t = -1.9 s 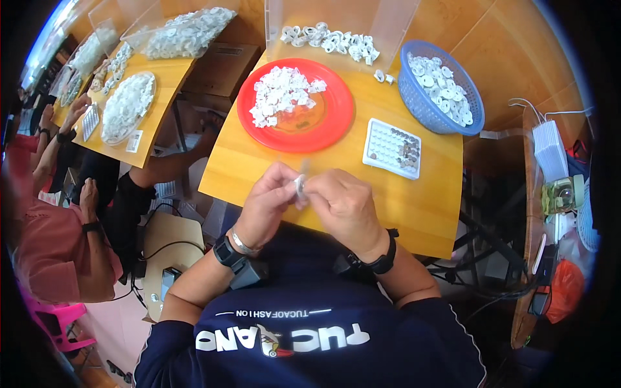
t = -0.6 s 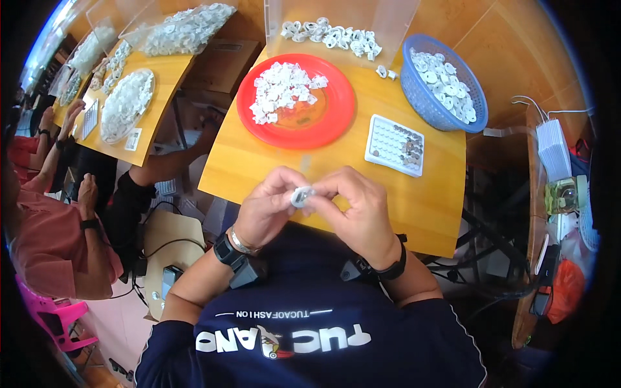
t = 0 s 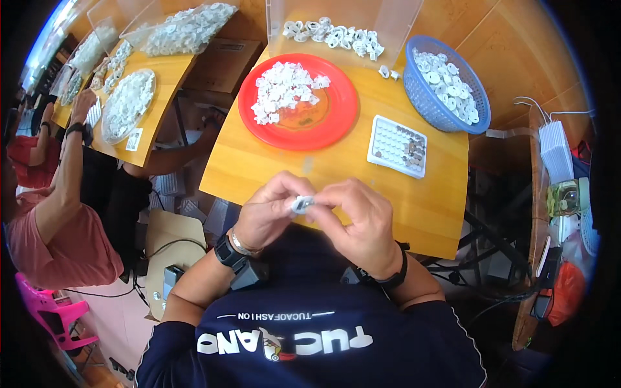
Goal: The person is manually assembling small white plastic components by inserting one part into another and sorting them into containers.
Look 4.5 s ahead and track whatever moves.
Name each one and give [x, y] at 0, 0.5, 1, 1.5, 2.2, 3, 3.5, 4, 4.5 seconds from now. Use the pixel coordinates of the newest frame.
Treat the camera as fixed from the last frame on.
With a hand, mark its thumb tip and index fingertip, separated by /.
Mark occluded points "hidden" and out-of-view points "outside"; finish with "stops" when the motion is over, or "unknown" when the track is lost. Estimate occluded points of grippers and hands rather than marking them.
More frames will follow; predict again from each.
round white plastic housing: [302, 204] [304, 188] [301, 188] [296, 183] [295, 184] [282, 177] [275, 177] [262, 168] [263, 171]
left hand: [288, 201]/[304, 195] [295, 180]/[303, 184] [294, 181]/[301, 184] [291, 176]/[299, 179] [288, 174]/[295, 180] [276, 174]/[281, 174] [271, 172]/[276, 173] [252, 165]/[259, 165] [253, 168]/[260, 169]
right hand: [315, 206]/[323, 200] [311, 185]/[310, 180] [304, 186]/[303, 178] [299, 178]/[297, 180] [298, 175]/[300, 180] [285, 189]/[285, 178] [276, 191]/[279, 177] [277, 111]/[276, 104] [295, 111]/[299, 106]

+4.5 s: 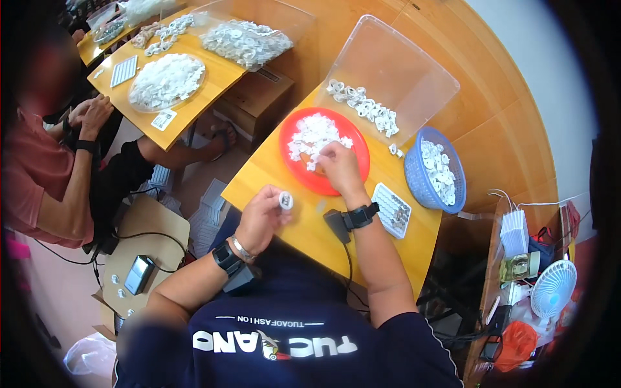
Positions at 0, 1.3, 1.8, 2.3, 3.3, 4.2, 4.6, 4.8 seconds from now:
round white plastic housing: [285, 200] [301, 194] [294, 207] [297, 210] [295, 206] [297, 211] [300, 213] [302, 212]
small white plastic cover: hidden [312, 189] [310, 207] [309, 198] [310, 202] [302, 216] stops
left hand: [277, 194]/[283, 197] [291, 187]/[299, 189] [283, 195]/[292, 200] [286, 199]/[295, 206] [286, 197]/[295, 201] [292, 202]/[300, 206] [296, 203]/[301, 206] [298, 203]/[302, 205]
right hand: [319, 159]/[323, 156] [317, 191]/[316, 189] [313, 211]/[309, 198] [314, 201]/[311, 192] [321, 203]/[315, 194] [312, 213]/[304, 210] [312, 211]/[306, 210] [313, 210]/[311, 202]

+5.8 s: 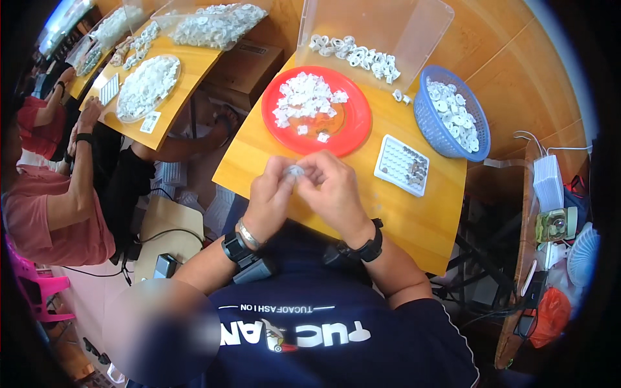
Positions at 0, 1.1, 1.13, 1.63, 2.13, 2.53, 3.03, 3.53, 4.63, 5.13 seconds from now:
left hand: [291, 175]/[293, 166] [289, 176]/[291, 169] [289, 176]/[291, 169] [280, 170]/[283, 165] [278, 169]/[281, 161] [280, 169]/[283, 161] [285, 171]/[285, 166] [286, 178]/[285, 172] [271, 167]/[276, 165] [274, 167]/[278, 165]
right hand: [301, 176]/[304, 166] [297, 176]/[300, 170] [297, 176]/[300, 170] [291, 176]/[291, 171] [287, 174]/[293, 171] [290, 171]/[296, 171] [294, 172]/[299, 169] [298, 180]/[301, 173] [452, 111]/[453, 104] [327, 117]/[332, 115]

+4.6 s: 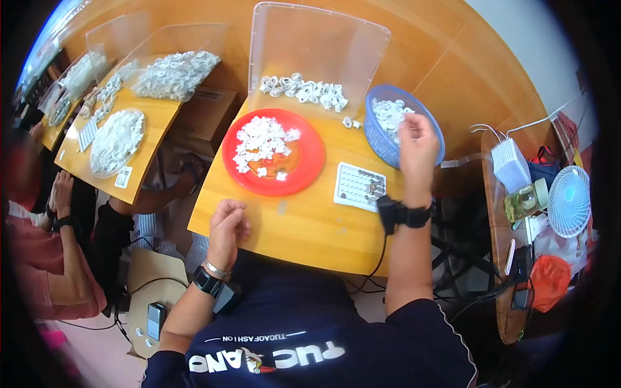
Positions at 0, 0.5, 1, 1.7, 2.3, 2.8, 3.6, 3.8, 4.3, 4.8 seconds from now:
round white plastic housing: hidden hidden hidden hidden hidden [309, 111] [269, 190] [266, 197] [267, 203] [266, 209]
left hand: [237, 210]/[242, 207] [240, 210]/[244, 208] [240, 209]/[245, 207] [246, 217]/[251, 215] [244, 214]/[250, 212] [243, 198]/[249, 190] [248, 196]/[263, 189] [252, 198]/[267, 192] [255, 202]/[266, 194] [253, 207]/[266, 195]
right hand: [395, 127]/[396, 121] [281, 156]/[286, 153] [281, 121]/[284, 120] [292, 91]/[291, 86] [313, 97]/[312, 97] [313, 96]/[305, 98] [276, 197]/[275, 184] [275, 205]/[277, 193] [270, 215]/[275, 192] [268, 218]/[271, 196]

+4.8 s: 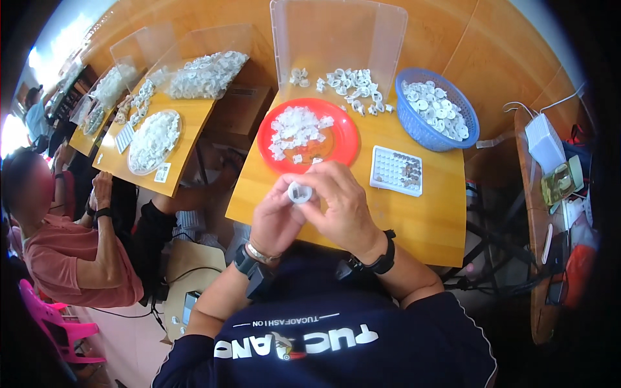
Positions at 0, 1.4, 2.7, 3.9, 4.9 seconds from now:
round white plastic housing: [300, 192] hidden [311, 207] stops
right hand: [302, 201]/[304, 178] [385, 173]/[384, 170] [321, 207]/[321, 203] [406, 169]/[407, 166] [322, 207]/[322, 204]

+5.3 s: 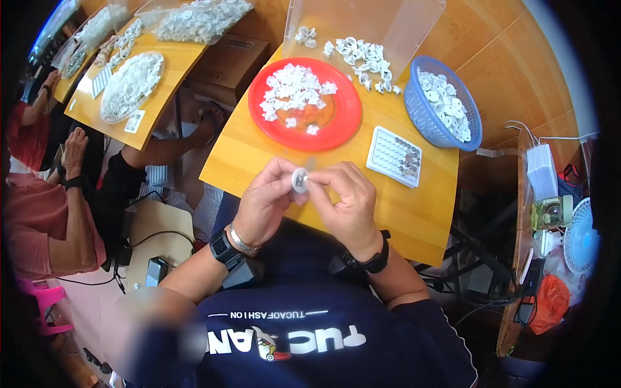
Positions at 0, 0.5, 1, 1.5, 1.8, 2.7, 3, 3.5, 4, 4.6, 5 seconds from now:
round white plastic housing: [300, 179] [298, 181] [296, 182] [300, 184] [297, 186] [297, 186] [298, 187] [295, 188] [294, 184] [294, 183] [289, 188]
right hand: [314, 182]/[317, 179] [310, 184]/[311, 180] [305, 184]/[305, 180] [306, 182]/[308, 176] [304, 183]/[308, 178] [303, 183]/[309, 182] [306, 182]/[311, 182] [301, 184]/[307, 183] [301, 184]/[304, 179] [299, 178]/[298, 174] [293, 173]/[291, 179]

